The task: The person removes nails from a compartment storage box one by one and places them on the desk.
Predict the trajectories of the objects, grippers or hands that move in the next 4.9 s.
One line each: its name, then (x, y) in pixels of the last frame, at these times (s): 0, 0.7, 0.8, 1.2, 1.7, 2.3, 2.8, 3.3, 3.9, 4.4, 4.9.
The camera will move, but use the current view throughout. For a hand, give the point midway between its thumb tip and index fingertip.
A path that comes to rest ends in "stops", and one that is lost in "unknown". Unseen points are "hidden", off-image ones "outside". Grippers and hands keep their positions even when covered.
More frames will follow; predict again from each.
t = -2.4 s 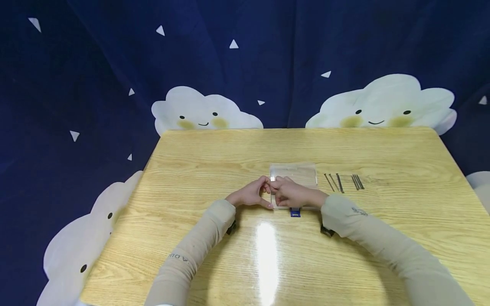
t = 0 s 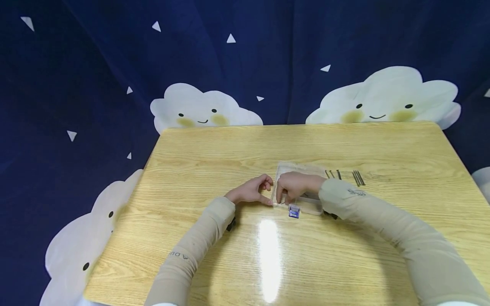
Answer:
dark medium nail: hidden hidden hidden hidden hidden hidden hidden hidden hidden (296, 185) (311, 184)
right hand: (285, 204) (286, 203) (286, 203) (286, 202) (287, 202) (289, 201) (289, 201) (287, 199) (293, 194) (304, 190) (320, 189)

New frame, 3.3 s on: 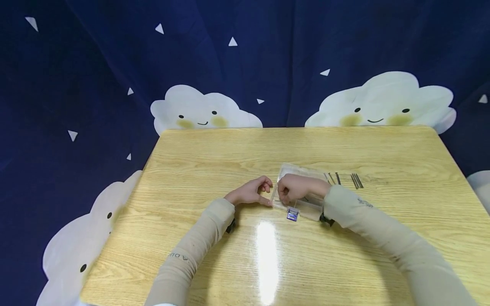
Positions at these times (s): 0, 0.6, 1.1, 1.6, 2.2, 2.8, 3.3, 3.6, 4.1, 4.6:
dark medium nail: hidden hidden (296, 187) (311, 186) (326, 185) (341, 191) (349, 190) (354, 189) (362, 178) (361, 181)
right hand: (287, 201) (293, 195) (304, 192) (319, 191) (333, 190) (344, 188) (352, 186) (355, 184) (365, 181) (368, 182)

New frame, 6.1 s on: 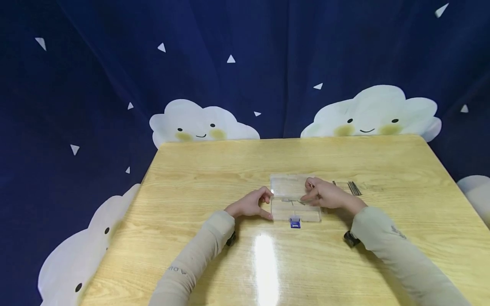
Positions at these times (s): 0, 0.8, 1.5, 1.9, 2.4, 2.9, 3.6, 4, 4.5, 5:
right hand: (306, 203) (304, 205) (302, 204) (303, 204) (304, 203) (303, 202) (299, 203) (298, 202) (296, 199) (298, 190)

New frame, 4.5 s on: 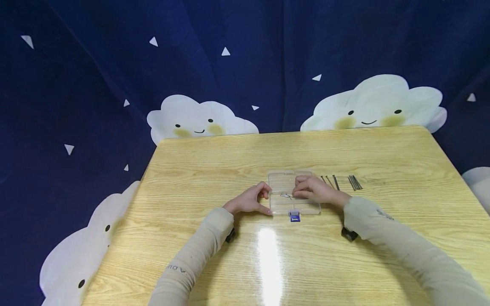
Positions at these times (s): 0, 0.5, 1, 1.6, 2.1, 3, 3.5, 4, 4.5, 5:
small silver nail: (293, 198) (296, 192) (306, 189) (322, 194) (333, 204) (337, 210) hidden hidden hidden hidden
right hand: (295, 195) (297, 186) (307, 184) (323, 188) (334, 198) (339, 201) (330, 194) (314, 189) (298, 193) (291, 196)

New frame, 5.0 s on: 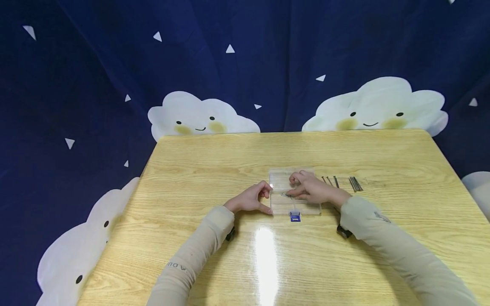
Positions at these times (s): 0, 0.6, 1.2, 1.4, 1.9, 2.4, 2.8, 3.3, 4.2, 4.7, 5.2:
small silver nail: hidden hidden hidden hidden hidden hidden (287, 197) (288, 194) (305, 192) (320, 199) (335, 207)
right hand: (292, 196) (287, 197) (288, 199) (287, 199) (289, 199) (288, 199) (289, 197) (291, 191) (307, 191) (321, 194) (337, 202)

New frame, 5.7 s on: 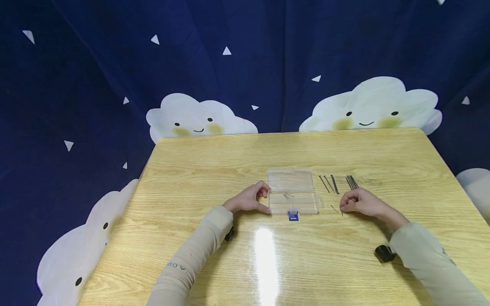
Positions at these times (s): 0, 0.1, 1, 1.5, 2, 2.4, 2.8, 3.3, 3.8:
right hand: (343, 208) (341, 205) (302, 191) (289, 195) (288, 196) (287, 197) (287, 197) (288, 197) (293, 196)

